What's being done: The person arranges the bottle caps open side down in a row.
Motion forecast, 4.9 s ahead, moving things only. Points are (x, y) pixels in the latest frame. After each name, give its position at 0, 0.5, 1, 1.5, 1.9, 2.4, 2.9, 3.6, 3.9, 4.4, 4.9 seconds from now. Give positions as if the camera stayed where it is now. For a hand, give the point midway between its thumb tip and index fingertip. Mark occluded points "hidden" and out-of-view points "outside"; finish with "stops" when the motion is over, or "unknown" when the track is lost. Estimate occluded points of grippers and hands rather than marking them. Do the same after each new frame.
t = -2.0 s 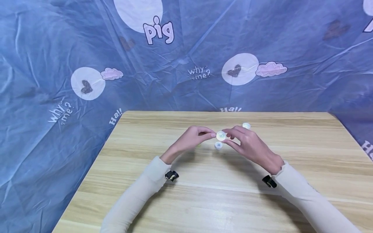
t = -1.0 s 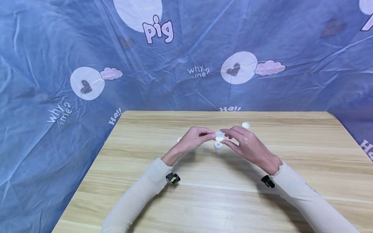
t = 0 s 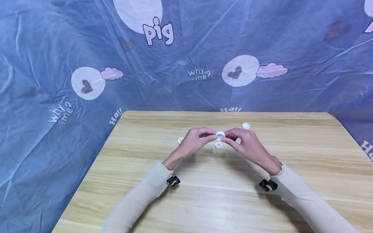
white bottle cap with small gray-green print: (220, 135) (220, 137) (220, 139) (219, 142) (220, 142) (221, 140) (221, 137) (223, 142) (228, 143) (247, 144) (258, 149)
left hand: (222, 137) (221, 138) (218, 142) (220, 144) (222, 144) (223, 141) (225, 139) (226, 144) (232, 146) (252, 147) (261, 154)
right hand: (227, 140) (226, 142) (226, 144) (226, 145) (226, 144) (227, 143) (229, 142) (229, 147) (234, 149) (253, 149) (266, 152)

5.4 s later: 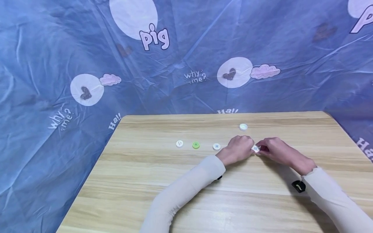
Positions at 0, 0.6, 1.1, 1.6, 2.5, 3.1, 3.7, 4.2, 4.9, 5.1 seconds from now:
white bottle cap with bright green logo: (244, 127) (244, 127) (244, 127) (244, 127) (243, 128) (243, 128) (243, 126) (241, 126) (235, 131) (234, 132)
left hand: (257, 152) (257, 153) (254, 149) (243, 135) (242, 131) (243, 131) (244, 131) (244, 127) (237, 131) (236, 133)
right hand: (262, 151) (260, 153) (260, 150) (256, 134) (251, 132) (249, 131) (250, 130) (249, 129) (241, 133) (241, 134)

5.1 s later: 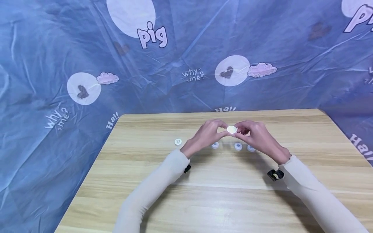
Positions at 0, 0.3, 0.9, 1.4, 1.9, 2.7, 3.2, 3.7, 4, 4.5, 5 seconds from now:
white bottle cap with bright green logo: (232, 129) (231, 130) (228, 133) (227, 132) (226, 133) (227, 132) (227, 134) (228, 134) (229, 134) (235, 137) (256, 141)
left hand: (234, 131) (232, 131) (230, 133) (228, 132) (228, 133) (228, 133) (229, 134) (229, 135) (231, 135) (239, 138) (260, 143)
right hand: (239, 132) (239, 133) (235, 136) (234, 134) (235, 136) (235, 136) (235, 138) (234, 137) (237, 137) (241, 140) (263, 143)

